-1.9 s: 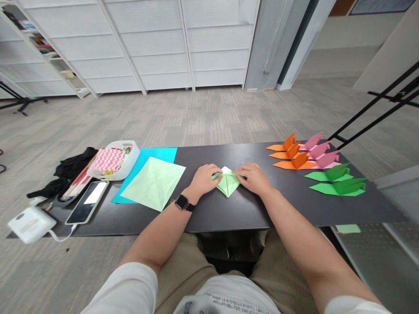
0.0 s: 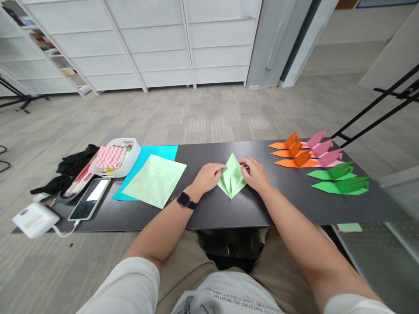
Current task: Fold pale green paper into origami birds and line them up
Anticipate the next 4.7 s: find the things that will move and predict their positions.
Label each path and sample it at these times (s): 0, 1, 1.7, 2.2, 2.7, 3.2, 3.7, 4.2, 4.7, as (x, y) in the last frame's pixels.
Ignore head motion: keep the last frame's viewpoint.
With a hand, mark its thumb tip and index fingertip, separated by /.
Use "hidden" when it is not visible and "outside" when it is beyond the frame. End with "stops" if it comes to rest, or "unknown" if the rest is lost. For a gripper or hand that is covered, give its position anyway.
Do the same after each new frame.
pale green folded origami paper: (232, 177) (229, 170) (230, 163) (231, 164) (231, 164) (232, 164) (232, 163) (230, 163) (227, 163)
left hand: (220, 171)/(228, 170) (219, 171)/(221, 172) (230, 182)/(230, 173) (229, 181)/(230, 174) (230, 182)/(230, 174) (229, 181)/(230, 174) (229, 182)/(230, 174) (229, 181)/(230, 173) (210, 169)/(207, 171)
right hand: (243, 168)/(237, 165) (249, 163)/(243, 160) (234, 175)/(230, 173) (253, 166)/(250, 166) (257, 163)/(255, 167) (254, 165)/(252, 164) (256, 167)/(252, 164) (234, 175)/(230, 173) (235, 174)/(230, 173)

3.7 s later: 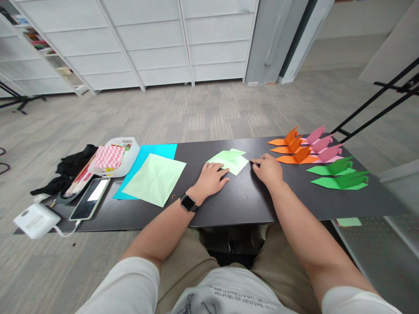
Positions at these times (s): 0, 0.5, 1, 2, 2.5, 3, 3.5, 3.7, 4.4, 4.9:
pale green folded origami paper: (232, 160) (229, 160) (226, 161) (226, 165) (229, 172) (231, 171) (225, 162) stops
left hand: (228, 179)/(230, 171) (229, 179)/(229, 170) (209, 167)/(206, 168) (209, 163)/(207, 162) (220, 172)/(220, 173) (225, 179)/(229, 180) (227, 179)/(229, 173) (227, 179)/(228, 174) (228, 179)/(229, 174) (222, 173)/(222, 172)
right hand: (255, 164)/(251, 161) (234, 173)/(230, 170) (235, 172)/(230, 170) (234, 172)/(235, 171) (236, 170)/(232, 171) (237, 164)/(232, 165) (232, 174)/(229, 171) (238, 169)/(235, 168) (247, 164)/(244, 164) (235, 173)/(231, 171)

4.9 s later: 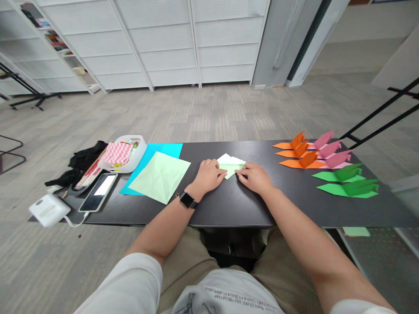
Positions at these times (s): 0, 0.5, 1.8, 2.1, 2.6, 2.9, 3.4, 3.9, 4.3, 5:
left hand: (226, 174)/(226, 173) (210, 164)/(210, 165) (221, 162)/(219, 165) (214, 163)/(212, 163) (224, 177)/(227, 170) (225, 173)/(226, 172) (228, 177)/(228, 179) (236, 184)/(237, 177) (238, 183)/(236, 180) (238, 184)/(241, 177)
right hand: (239, 174)/(235, 173) (239, 175)/(235, 173) (251, 160)/(247, 156) (243, 169)/(238, 167) (245, 170)/(240, 169) (247, 174)/(236, 169) (243, 171)/(243, 172) (244, 169)/(243, 169) (241, 173)/(242, 163) (249, 166)/(250, 162)

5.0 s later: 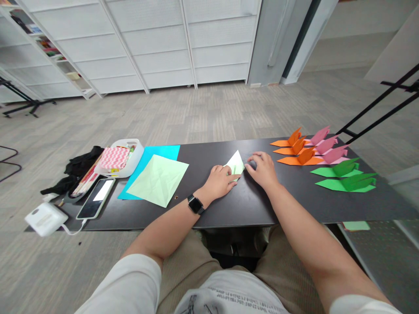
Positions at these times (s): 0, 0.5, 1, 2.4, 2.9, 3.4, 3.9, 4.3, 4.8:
pale green folded origami paper: (236, 165) (235, 165) (232, 168) (232, 173) (232, 172) (232, 171) (230, 174) stops
left hand: (237, 183)/(240, 177) (236, 186)/(237, 185) (216, 167)/(219, 165) (226, 171)/(225, 172) (227, 175)/(225, 172) (231, 188)/(227, 172) (224, 172)/(224, 167) (225, 173)/(225, 170) (225, 172)/(228, 173)
right hand: (247, 164)/(248, 161) (241, 170)/(242, 169) (241, 169)/(240, 169) (237, 177)/(234, 175) (237, 176)/(231, 173) (237, 176)/(230, 172) (233, 181)/(228, 176) (236, 174)/(234, 168) (237, 172)/(235, 172)

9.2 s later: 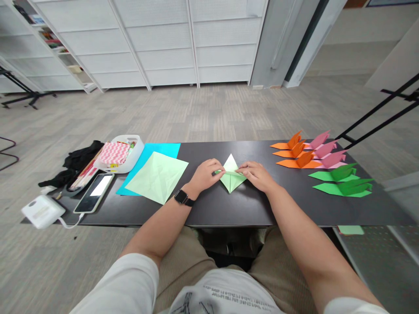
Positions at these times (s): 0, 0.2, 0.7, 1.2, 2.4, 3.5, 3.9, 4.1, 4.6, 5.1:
pale green folded origami paper: (231, 174) (230, 175) (229, 175) (237, 177) (235, 174) (231, 164) stops
left hand: (224, 172)/(225, 173) (223, 169)/(224, 170) (220, 171)/(223, 167) (230, 175)/(230, 170) (228, 175)/(228, 176) (230, 181)/(231, 176) (230, 180)/(231, 176) (230, 181)/(232, 176) (226, 176)/(226, 172) (213, 169)/(212, 171)
right hand: (241, 172)/(235, 173) (236, 176)/(234, 173) (238, 172)/(233, 170) (241, 170)/(236, 166) (253, 160)/(251, 152) (239, 174)/(236, 174) (253, 168)/(253, 171) (254, 168)/(254, 172) (236, 175)/(234, 176) (236, 175)/(235, 178)

